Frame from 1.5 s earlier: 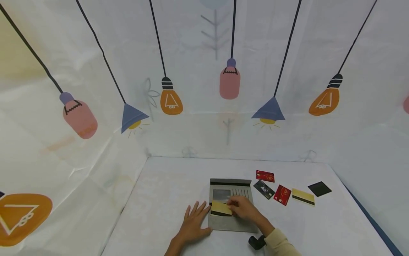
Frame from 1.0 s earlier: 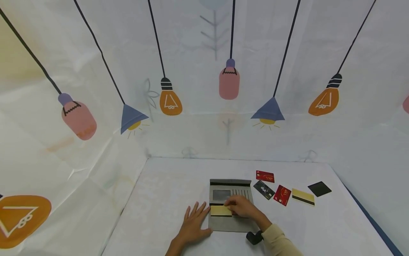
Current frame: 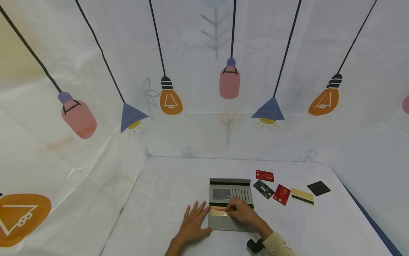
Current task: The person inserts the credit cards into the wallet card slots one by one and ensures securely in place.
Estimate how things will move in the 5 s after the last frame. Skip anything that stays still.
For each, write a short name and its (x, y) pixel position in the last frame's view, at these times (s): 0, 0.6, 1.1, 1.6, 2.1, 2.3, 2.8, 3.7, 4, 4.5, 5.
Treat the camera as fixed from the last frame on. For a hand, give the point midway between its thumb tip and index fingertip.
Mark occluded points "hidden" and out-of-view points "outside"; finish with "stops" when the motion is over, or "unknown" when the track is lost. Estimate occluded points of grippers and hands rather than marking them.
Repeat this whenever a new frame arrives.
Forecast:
right hand: (228, 216) (228, 217) (228, 216) (228, 215) (227, 216) (229, 215) (264, 198) (282, 195) (283, 195) (285, 192) (294, 192)

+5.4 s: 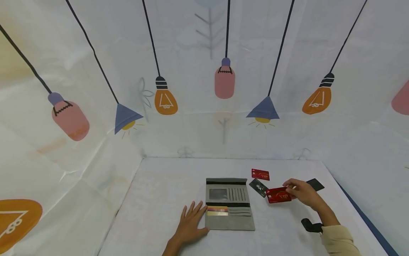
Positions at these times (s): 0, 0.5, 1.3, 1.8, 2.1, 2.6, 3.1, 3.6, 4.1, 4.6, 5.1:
red VIP card: (279, 195) (260, 199) (238, 196) (236, 201) (240, 202) (240, 203) (239, 205) (239, 206) stops
right hand: (289, 192) (272, 198) (250, 199) (246, 202) (249, 202) (247, 201) (247, 204) (247, 206) (246, 209) stops

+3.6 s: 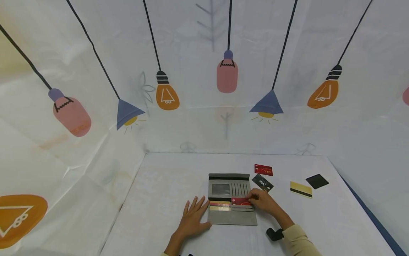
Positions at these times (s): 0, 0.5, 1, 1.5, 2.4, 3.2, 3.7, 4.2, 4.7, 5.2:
black VIP card: (263, 183) (263, 183) (263, 183) (263, 183) (263, 183) (262, 183) (263, 184) (261, 184) (256, 188) (241, 195)
right hand: (249, 202) (248, 205) (248, 205) (248, 206) (249, 204) (272, 189) (273, 193) (275, 186) (268, 190) (252, 200)

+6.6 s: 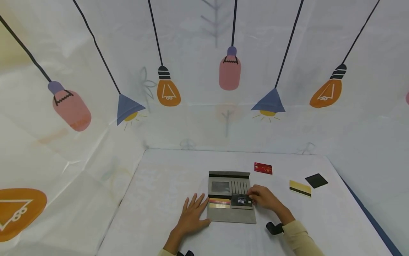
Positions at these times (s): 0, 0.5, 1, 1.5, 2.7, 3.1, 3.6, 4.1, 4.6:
right hand: (251, 199) (248, 203) (247, 204) (247, 206) (243, 204) (209, 230) (244, 198) (282, 188) (305, 189)

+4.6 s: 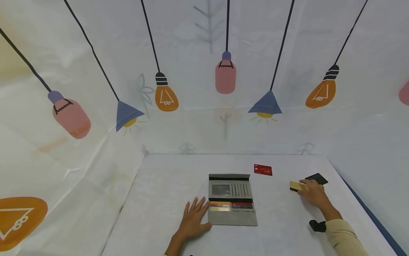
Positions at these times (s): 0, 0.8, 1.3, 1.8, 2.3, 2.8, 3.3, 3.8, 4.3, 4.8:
gold card with black stripe: (298, 188) (302, 188) (299, 189) (268, 195) (242, 202) (244, 201) (243, 201) (243, 205) (241, 207) (241, 208)
right hand: (304, 189) (311, 190) (311, 193) (278, 201) (254, 206) (254, 203) (252, 204) (250, 205) (249, 209) (245, 219)

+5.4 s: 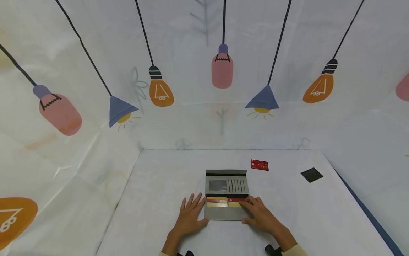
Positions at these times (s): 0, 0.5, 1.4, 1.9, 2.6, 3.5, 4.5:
red VIP card: (259, 165) (259, 165) (259, 165) (259, 165) (260, 166) (261, 166) (264, 178)
right hand: (242, 215) (241, 216) (248, 204) (266, 174) (268, 169) (271, 172) (272, 177)

